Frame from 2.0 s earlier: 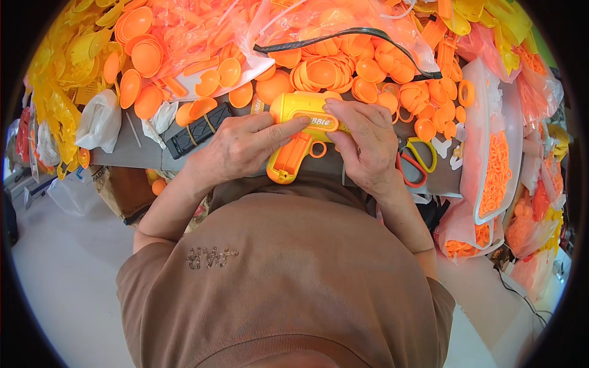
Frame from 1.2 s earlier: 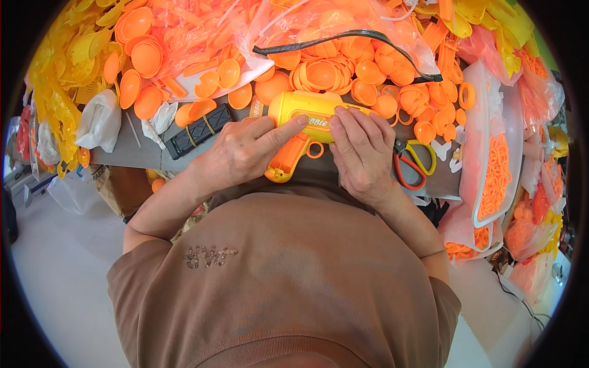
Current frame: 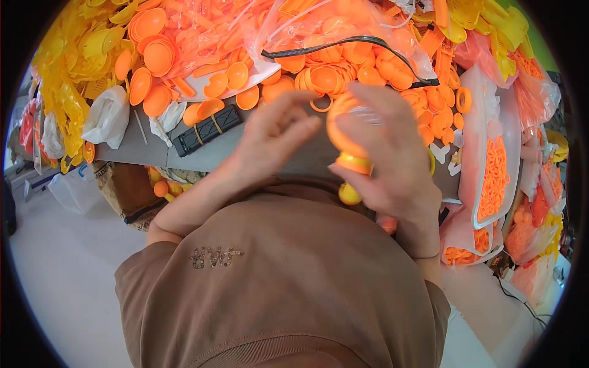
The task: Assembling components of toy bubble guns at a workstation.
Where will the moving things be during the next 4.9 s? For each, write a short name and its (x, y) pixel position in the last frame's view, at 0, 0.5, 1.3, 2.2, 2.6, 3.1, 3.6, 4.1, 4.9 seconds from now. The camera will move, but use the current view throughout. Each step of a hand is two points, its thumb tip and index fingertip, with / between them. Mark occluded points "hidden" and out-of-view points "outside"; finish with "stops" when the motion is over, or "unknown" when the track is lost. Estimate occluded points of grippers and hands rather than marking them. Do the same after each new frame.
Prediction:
yellow and orange toy bubble gun: (352, 143) (347, 128) (335, 135) (335, 135) (335, 135) (335, 133) (333, 130) (335, 128) (340, 130)
oval Bubble label: hidden (233, 103) (311, 122) (308, 129) (293, 123) hidden hidden hidden (352, 163)
oval Bubble label: hidden hidden hidden hidden hidden (310, 166) (309, 165) (313, 164) (319, 188)
orange oval side plate: hidden hidden hidden hidden hidden (367, 127) (340, 132) (342, 129) (353, 134)
left hand: (312, 125)/(313, 101) (229, 99)/(242, 99) (312, 127)/(306, 123) (291, 131)/(290, 131) (281, 130)/(282, 125) (310, 165)/(309, 155) (312, 158)/(312, 151) (315, 158)/(313, 151) (317, 169)/(326, 162)
right hand: (340, 163)/(340, 121) (289, 159)/(283, 131) (338, 118)/(338, 118) (418, 33)/(421, 36) (419, 37)/(424, 44) (374, 134)/(369, 114) (363, 153)/(349, 125) (363, 144)/(353, 115) (364, 174)/(371, 158)

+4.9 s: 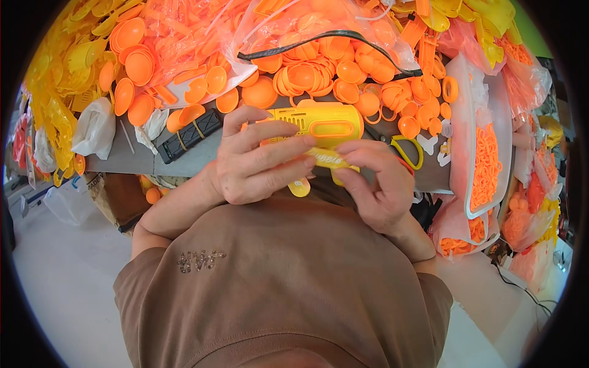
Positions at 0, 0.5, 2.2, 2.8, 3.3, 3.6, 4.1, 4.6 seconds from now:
yellow and orange toy bubble gun: (318, 127) (325, 128) (322, 128) (320, 128) (318, 128) (320, 121) (421, 139) (389, 136)
oval Bubble label: (331, 159) (367, 125) (332, 129) (329, 130) (323, 129) (323, 125) (457, 156) (430, 154)
oval Bubble label: (299, 187) (305, 164) (307, 160) (304, 166) (275, 175) hidden hidden hidden
orange oval side plate: (331, 130) (332, 129) (330, 130) (327, 130) (322, 129) (322, 126) (454, 155) (426, 153)
left hand: (297, 168)/(304, 160) (293, 157)/(294, 152) (293, 160)/(290, 159) (292, 161)/(290, 160) (294, 168)/(296, 158) (312, 162)/(316, 147) (318, 132)/(338, 114) (312, 125)/(322, 91)
right hand: (345, 170)/(350, 153) (377, 132)/(385, 119) (351, 122)/(346, 107) (348, 126)/(353, 106) (343, 127)/(346, 100) (340, 125)/(350, 96) (460, 160)/(454, 131) (453, 157)/(438, 110)

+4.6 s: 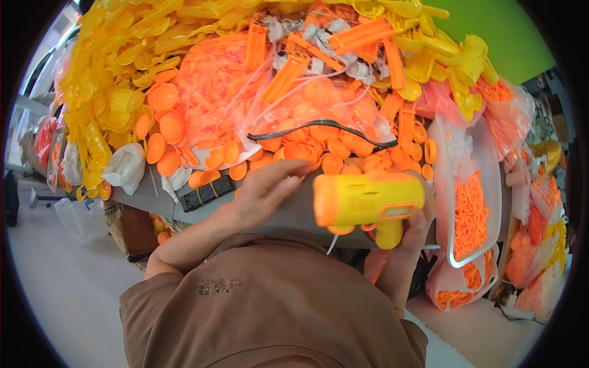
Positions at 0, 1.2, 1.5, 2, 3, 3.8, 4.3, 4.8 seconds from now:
yellow and orange toy bubble gun: (370, 201) (160, 234) (152, 231) hidden hidden hidden hidden hidden
oval Bubble label: hidden hidden (333, 190) (361, 190) stops
yellow gun shell half: hidden hidden hidden hidden hidden (194, 25) (303, 188) (309, 193)
left hand: (299, 194)/(308, 167) (154, 247)/(157, 250) (112, 207)/(107, 204) (168, 133)/(166, 125) (254, 23)/(253, 2) outside (273, 240)/(278, 234) (282, 241)/(285, 238)
right hand: (414, 211)/(406, 173) (314, 213)/(309, 194) (343, 215)/(344, 202) (366, 212)/(370, 200) (395, 195)/(398, 188) (394, 195)/(396, 189) (383, 194)/(383, 188) (325, 72)/(341, 44)

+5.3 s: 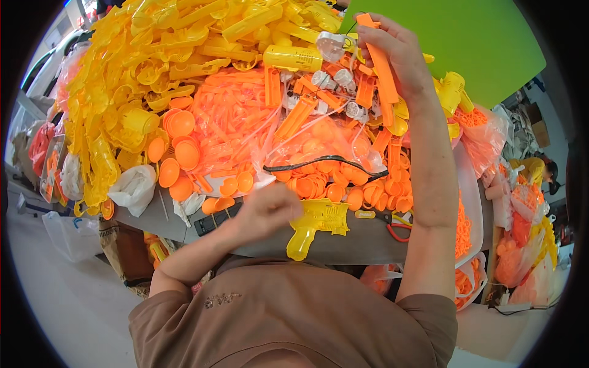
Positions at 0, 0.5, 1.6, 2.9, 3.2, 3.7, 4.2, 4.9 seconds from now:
white motor unit with wired orange battery holder: (331, 46) (263, 115) (297, 52) (312, 29) (286, 44) (304, 101) (337, 174) (336, 203)
left hand: (297, 212)/(298, 211) (238, 106)/(276, 104) (297, 73)/(302, 43) (299, 34)/(281, 15) (301, 38)/(297, 29) (317, 124)/(313, 110) (327, 187)/(331, 165) (327, 215)/(326, 198)
right hand: (362, 30)/(355, 21) (325, 162)/(316, 114) (329, 66)/(319, 57) (314, 18)/(308, 20) (328, 42)/(323, 43) (355, 110)/(336, 104) (347, 188)/(341, 170) (329, 223)/(330, 224)

